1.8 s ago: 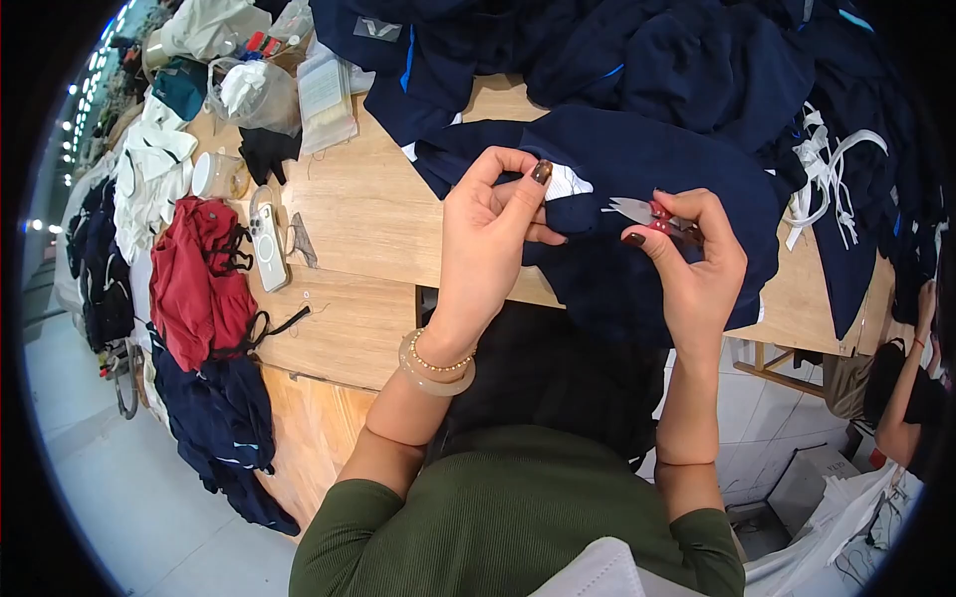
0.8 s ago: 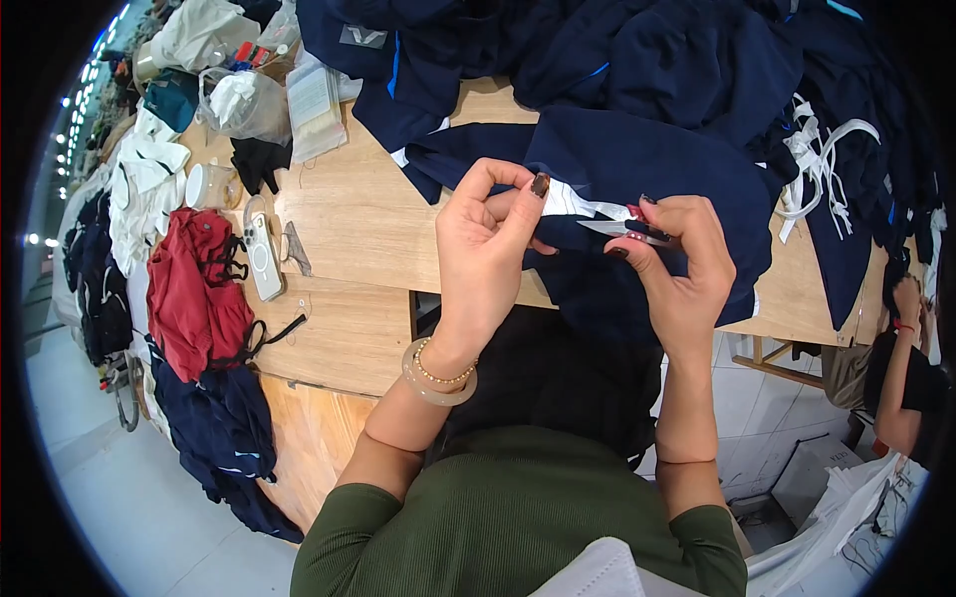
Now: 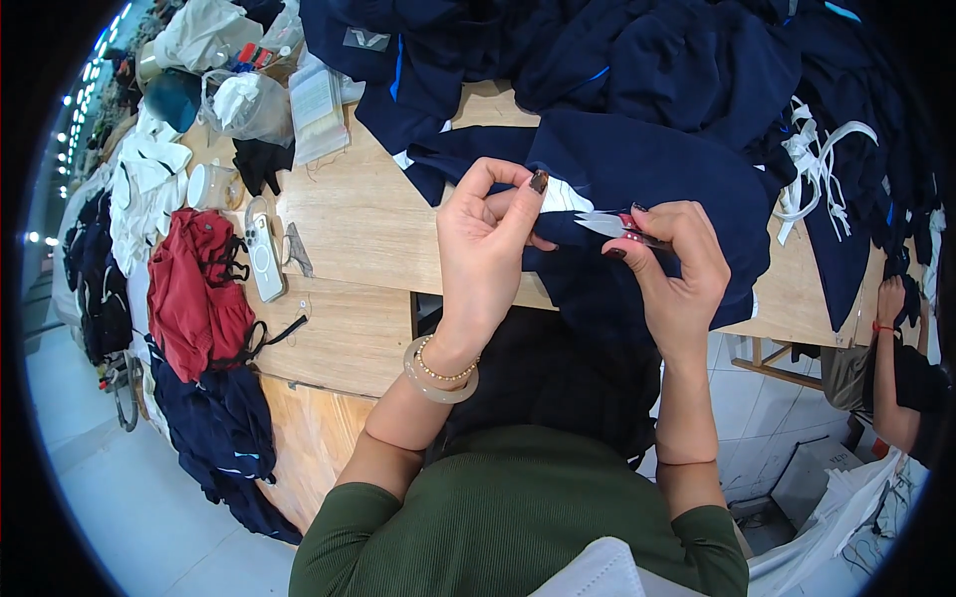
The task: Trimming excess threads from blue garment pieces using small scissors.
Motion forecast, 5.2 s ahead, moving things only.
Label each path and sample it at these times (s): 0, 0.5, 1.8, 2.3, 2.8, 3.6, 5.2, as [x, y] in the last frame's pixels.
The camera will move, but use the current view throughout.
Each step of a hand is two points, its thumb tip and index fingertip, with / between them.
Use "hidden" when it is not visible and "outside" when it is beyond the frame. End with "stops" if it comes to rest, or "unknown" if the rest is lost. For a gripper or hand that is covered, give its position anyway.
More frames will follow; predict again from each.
small red-handled thread snips: [623, 227] [612, 226] [813, 244] [793, 224] [793, 230] [784, 264] [739, 284]
navy shorts with white stripes: [635, 204] [638, 205] [660, 221] [653, 227] [653, 226] [646, 227] [652, 216]
left hand: [536, 182]/[537, 182] [539, 182]/[540, 183] [569, 243]/[559, 216] [508, 157]/[502, 164] [524, 189]/[526, 157] [540, 253]/[554, 236] [557, 210]/[570, 204]
right hand: [604, 241]/[637, 229] [596, 241]/[632, 228] [784, 198]/[775, 195] [763, 203]/[765, 209] [772, 218]/[763, 206] [755, 260]/[748, 253] [693, 266]/[696, 231]

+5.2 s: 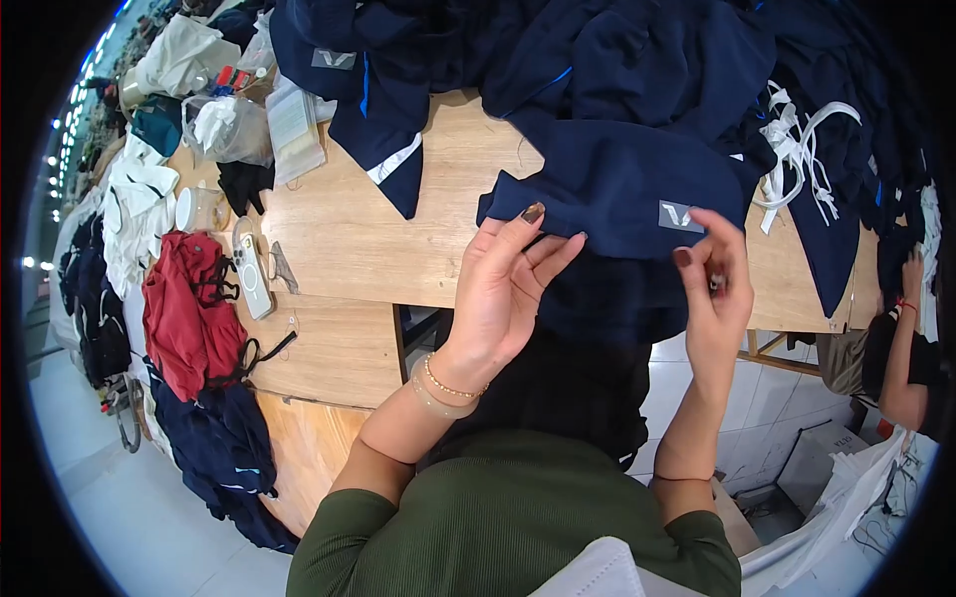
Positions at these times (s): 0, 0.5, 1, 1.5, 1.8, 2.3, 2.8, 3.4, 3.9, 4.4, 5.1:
small red-handled thread snips: [717, 279] [644, 236] [674, 227] [649, 240] [651, 236] [639, 244] [655, 233] [642, 228] [643, 260] [689, 190] [666, 226]
navy shorts with white stripes: [620, 216] [627, 212] [629, 214] [626, 212] [628, 212] [628, 210] [636, 210] [634, 209] [632, 208] [646, 237] [636, 234]
left hand: [523, 217]/[535, 210] [543, 223]/[553, 210] [546, 228]/[559, 213] [546, 225]/[556, 212] [547, 226]/[558, 214] [549, 224]/[559, 213] [529, 210]/[567, 212] [541, 217]/[581, 217] [575, 246]/[600, 237] [614, 225]/[610, 199] [579, 203]/[597, 206]
right hand: [668, 263]/[669, 228] [632, 250]/[663, 223] [645, 244]/[678, 221] [634, 250]/[664, 230] [632, 248]/[664, 227] [632, 257]/[660, 232] [640, 242]/[669, 222] [632, 237]/[659, 215] [620, 243]/[629, 211] [653, 203]/[643, 211] [653, 240]/[665, 211]

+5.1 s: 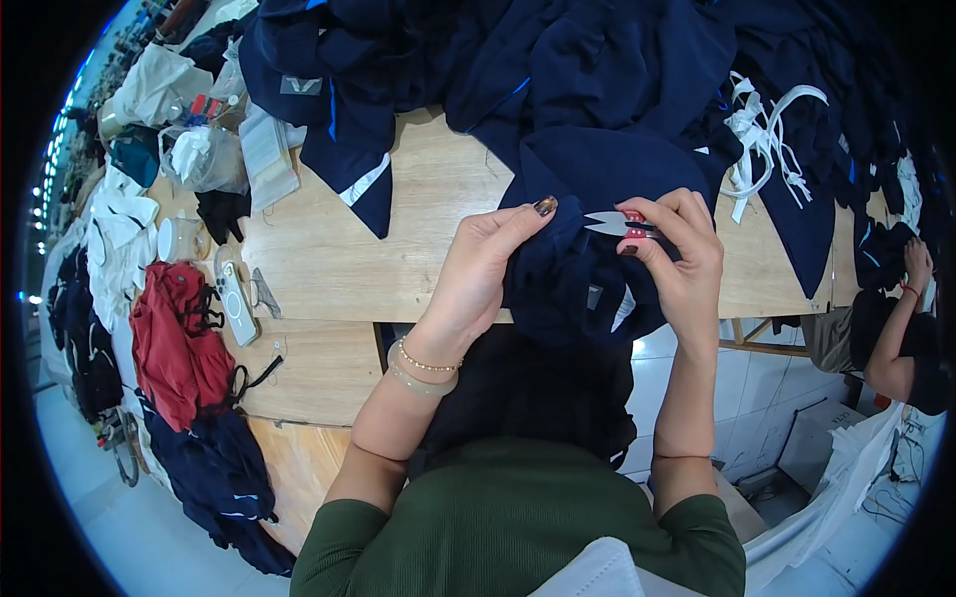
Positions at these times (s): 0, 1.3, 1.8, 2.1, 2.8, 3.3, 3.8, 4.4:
small red-handled thread snips: [630, 225] [638, 263] [793, 173] [781, 193] [761, 224] [752, 210] [752, 245] [748, 180]
navy shorts with white stripes: [600, 236] [563, 212] [571, 198] [559, 140] [575, 204] [565, 209] [570, 209] [535, 203]
left hand: [541, 211]/[561, 212] [386, 160]/[390, 126] [341, 136]/[361, 100] [299, 127]/[301, 92] [525, 300]/[528, 294] [394, 263]/[389, 244] [403, 315]/[398, 291] [335, 180]/[336, 168]
right hand: [618, 240]/[628, 210] [654, 255]/[622, 225] [742, 149]/[729, 145] outside [734, 214]/[741, 224] [729, 203]/[720, 190] [725, 235]/[736, 230] [751, 172]/[741, 170]

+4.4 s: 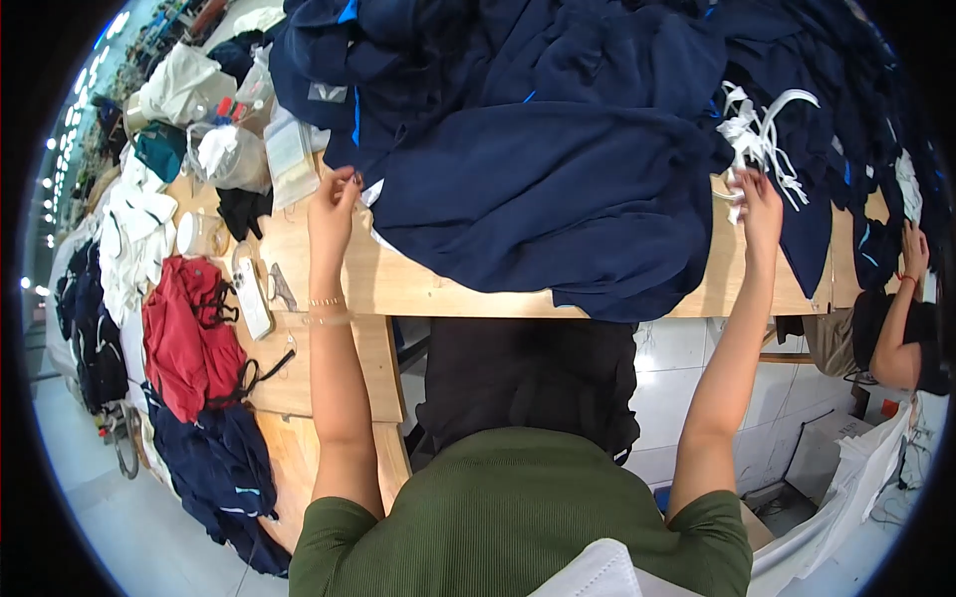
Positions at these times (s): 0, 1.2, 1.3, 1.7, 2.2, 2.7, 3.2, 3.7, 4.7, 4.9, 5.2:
small red-handled thread snips: [745, 185] [719, 227] [770, 235] [731, 220] [735, 227] [711, 241] [736, 233] [731, 234] [713, 243] [704, 250] [693, 245]
navy shorts with white stripes: [545, 206] [559, 213] [566, 210] [543, 225] [551, 226] [555, 234] stops
left hand: [359, 179]/[360, 169] [348, 248]/[358, 243] [297, 251]/[309, 237] [312, 237]/[313, 226] [590, 245]/[599, 212] [584, 250]/[580, 196] [644, 242]/[649, 215] [644, 232]/[647, 229] [642, 217]/[651, 229] stops
right hand: [749, 177]/[739, 176] [698, 230]/[688, 234] [745, 228]/[742, 224] [708, 214]/[705, 206] [710, 220]/[706, 210] [698, 229]/[700, 230] [716, 229]/[708, 218] [712, 224]/[711, 216] [703, 249]/[713, 235] [692, 258]/[708, 241] [681, 255]/[699, 241]

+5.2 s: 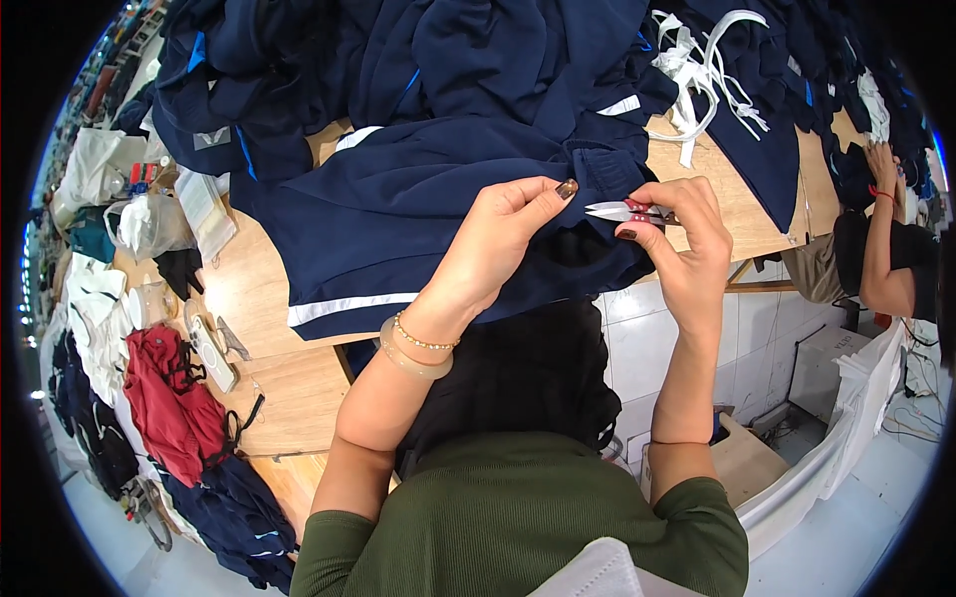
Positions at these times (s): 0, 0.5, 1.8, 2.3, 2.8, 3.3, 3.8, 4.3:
small red-handled thread snips: [632, 212] [631, 211] [609, 192] [549, 193] [538, 194] [650, 184] [621, 207] [505, 204]
navy shorts with white stripes: [475, 221] [475, 221] [462, 220] [460, 220] [459, 218] [441, 226] [420, 235] [468, 221]
left hand: [568, 189]/[581, 208] [568, 185]/[580, 212] [505, 201]/[508, 198] [495, 188]/[498, 191] [490, 182]/[495, 186] [254, 296]/[270, 294] [296, 294]/[298, 291] [399, 276]/[391, 259]
right hand: [619, 227]/[639, 205] [618, 225]/[638, 206] [604, 180]/[598, 173] [551, 201]/[561, 184] [545, 198]/[552, 184] [678, 175]/[631, 185] [592, 201]/[590, 219] [443, 204]/[452, 191]

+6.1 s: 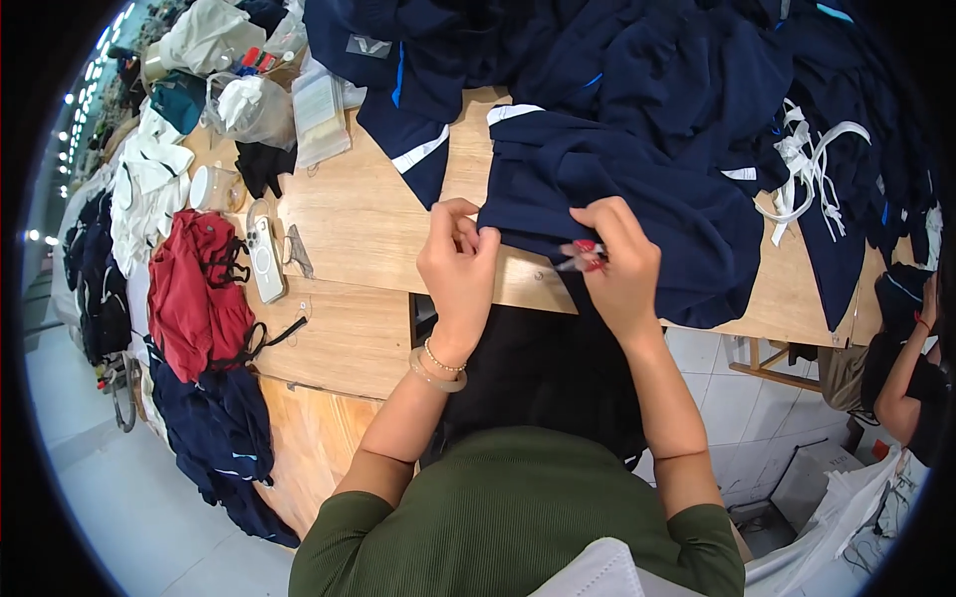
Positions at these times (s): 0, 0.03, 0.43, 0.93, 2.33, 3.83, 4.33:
small red-handled thread snips: [586, 257] [585, 264] [605, 309] [636, 267] [639, 259] [686, 224] [694, 202]
left hand: [487, 230]/[481, 225] [482, 233]/[475, 230] [492, 231]/[526, 238] [529, 229]/[546, 229] [545, 225]/[570, 227] [574, 188]/[600, 191] [584, 187]/[611, 192]
right hand: [570, 243]/[568, 215] [574, 248]/[572, 222] [599, 281]/[593, 252] [607, 294]/[636, 245] [620, 273]/[660, 256] [638, 235]/[655, 179] [677, 216]/[688, 194]

